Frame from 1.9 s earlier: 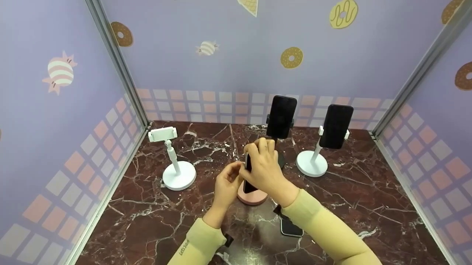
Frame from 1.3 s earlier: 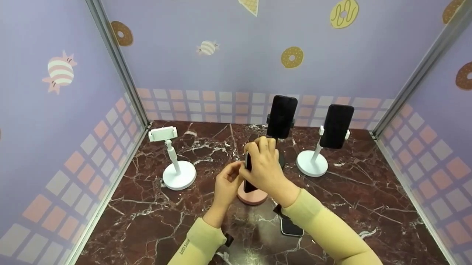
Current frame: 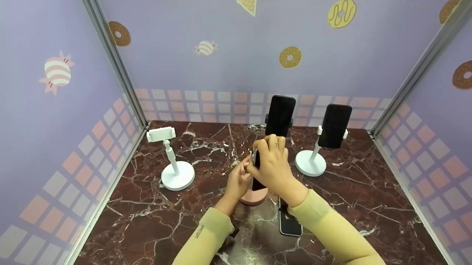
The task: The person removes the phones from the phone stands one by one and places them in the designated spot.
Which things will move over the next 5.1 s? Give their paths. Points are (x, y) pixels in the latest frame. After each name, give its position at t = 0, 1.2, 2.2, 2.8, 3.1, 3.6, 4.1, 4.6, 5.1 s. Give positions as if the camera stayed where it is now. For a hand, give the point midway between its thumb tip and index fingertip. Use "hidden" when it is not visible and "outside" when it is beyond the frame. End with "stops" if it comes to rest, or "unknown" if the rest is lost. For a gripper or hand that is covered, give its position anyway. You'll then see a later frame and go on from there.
pink phone stand: (251, 191) (243, 173) (209, 158) stops
black smartphone with silver edge: (260, 170) (301, 177) (324, 210) (318, 216) stops
left hand: (250, 162) (236, 154) (206, 142) (205, 142) (205, 143) (204, 141) (204, 141) (204, 142) (205, 144)
right hand: (252, 152) (295, 158) (312, 190) (304, 199) stops

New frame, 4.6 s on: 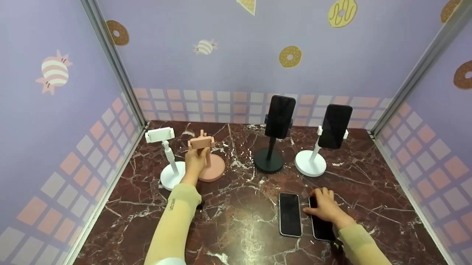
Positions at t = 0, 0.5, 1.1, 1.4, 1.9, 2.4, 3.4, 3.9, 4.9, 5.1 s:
dark green phone stand: (271, 149) (271, 149) (271, 149) (271, 149) (271, 149) (271, 149) (271, 149) (265, 156) (258, 185) (258, 185)
all-black smartphone: (280, 116) (280, 116) (280, 116) (280, 116) (280, 116) (280, 116) (280, 118) (273, 124) (265, 154) (267, 156)
left hand: (203, 142) (205, 144) (205, 145) (202, 149) (234, 150) (256, 120) (264, 115) (258, 122) (248, 153) (250, 154)
right hand: (304, 199) (304, 200) (303, 197) (302, 189) (295, 160) (291, 127) (288, 119) (281, 124) (276, 154) (277, 155)

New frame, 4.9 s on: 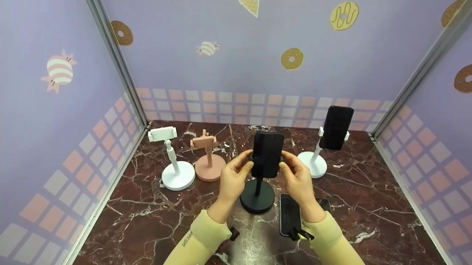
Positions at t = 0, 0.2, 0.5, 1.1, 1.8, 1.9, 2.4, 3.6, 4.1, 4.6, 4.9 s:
right hand: (277, 154) (278, 155) (279, 154) (275, 134) (253, 131) (252, 132) (253, 135) (258, 138) stops

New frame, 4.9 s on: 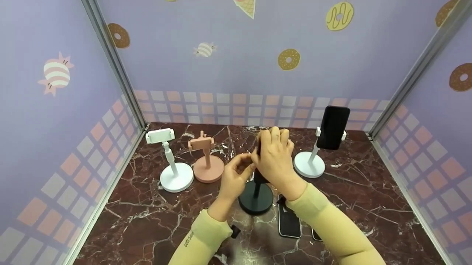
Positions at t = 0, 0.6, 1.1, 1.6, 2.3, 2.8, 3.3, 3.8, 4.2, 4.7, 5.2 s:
all-black smartphone: (264, 160) (265, 160) (264, 161) (263, 161) (263, 161) (264, 156) (274, 148) (298, 143) (309, 148) (325, 159) (343, 183)
left hand: (253, 157) (252, 157) (252, 157) (251, 157) (251, 157) (252, 157) (252, 156) (252, 156) (253, 158) (263, 167) (261, 169)
right hand: (256, 140) (257, 141) (257, 143) (255, 143) (254, 143) (257, 140) (269, 132) (294, 127) (308, 131) (327, 142) (344, 163)

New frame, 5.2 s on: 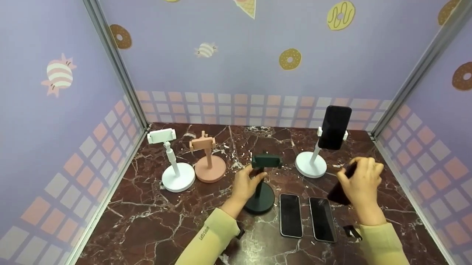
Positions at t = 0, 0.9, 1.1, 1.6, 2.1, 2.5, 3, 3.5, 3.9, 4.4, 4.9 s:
dark green phone stand: (260, 183) (256, 171) (254, 163) (246, 152) stops
all-black smartphone: (345, 183) (353, 208) (353, 214) (352, 217) (350, 218) stops
left hand: (263, 169) (258, 156) (256, 148) (248, 138) (243, 138) (243, 138) (243, 138) (243, 138) (243, 139) (240, 145) (270, 151)
right hand: (346, 163) (345, 189) (344, 194) (341, 200) (339, 202) (336, 199) (334, 197) (334, 197) (334, 197) (334, 192) (340, 163)

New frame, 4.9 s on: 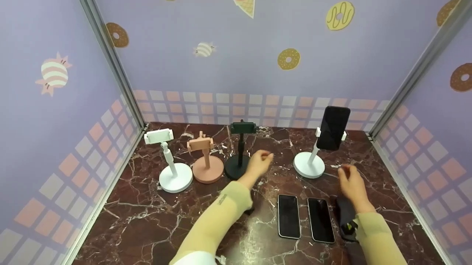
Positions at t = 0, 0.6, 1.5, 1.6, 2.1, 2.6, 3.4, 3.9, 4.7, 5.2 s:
white phone stand: (313, 153) (313, 153) (314, 155) (313, 155) (308, 157) (298, 154) (265, 180) (254, 192) stops
black smartphone: (333, 128) (333, 128) (326, 129) (326, 130) (323, 129) (316, 123) (277, 147) (264, 163) (262, 166) (257, 162)
left hand: (268, 152) (303, 129) (311, 129) (310, 130) (307, 128) (300, 123) (260, 149) (247, 164) stops
right hand: (339, 164) (343, 130) (334, 129) (333, 130) (330, 129) (324, 123) (286, 148) (272, 162) (271, 163) (252, 145)

